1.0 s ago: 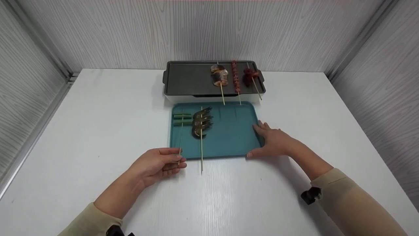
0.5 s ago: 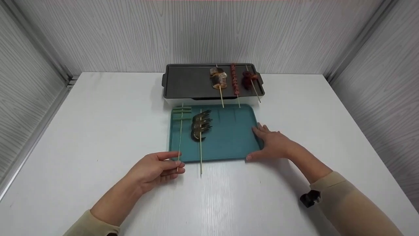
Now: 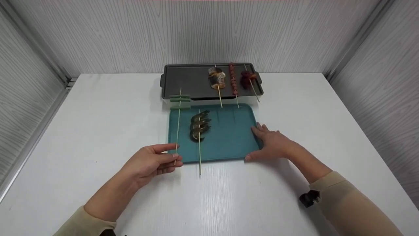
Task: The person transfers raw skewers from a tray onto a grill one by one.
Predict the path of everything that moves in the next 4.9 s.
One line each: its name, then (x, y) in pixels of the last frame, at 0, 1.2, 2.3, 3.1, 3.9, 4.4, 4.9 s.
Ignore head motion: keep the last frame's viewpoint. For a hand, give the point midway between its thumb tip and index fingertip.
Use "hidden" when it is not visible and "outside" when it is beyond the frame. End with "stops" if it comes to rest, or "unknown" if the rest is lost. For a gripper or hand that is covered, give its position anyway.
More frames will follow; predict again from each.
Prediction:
green bean skewer: (180, 105) (170, 64) (175, 77) stops
left hand: (175, 148) (168, 104) (172, 102) (173, 107) (175, 131) (182, 150) (187, 155)

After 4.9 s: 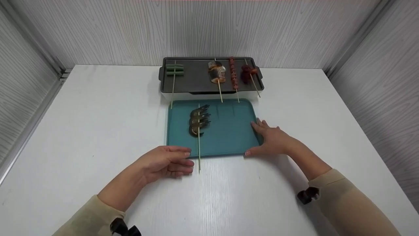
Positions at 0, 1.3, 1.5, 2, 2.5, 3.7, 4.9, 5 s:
shrimp skewer: (199, 123) (199, 123) (199, 123) (198, 123) (198, 122) (193, 112) (196, 70) (197, 68)
left hand: (187, 150) (196, 153) (196, 152) (197, 150) (196, 149) (187, 149) (198, 97) (199, 94)

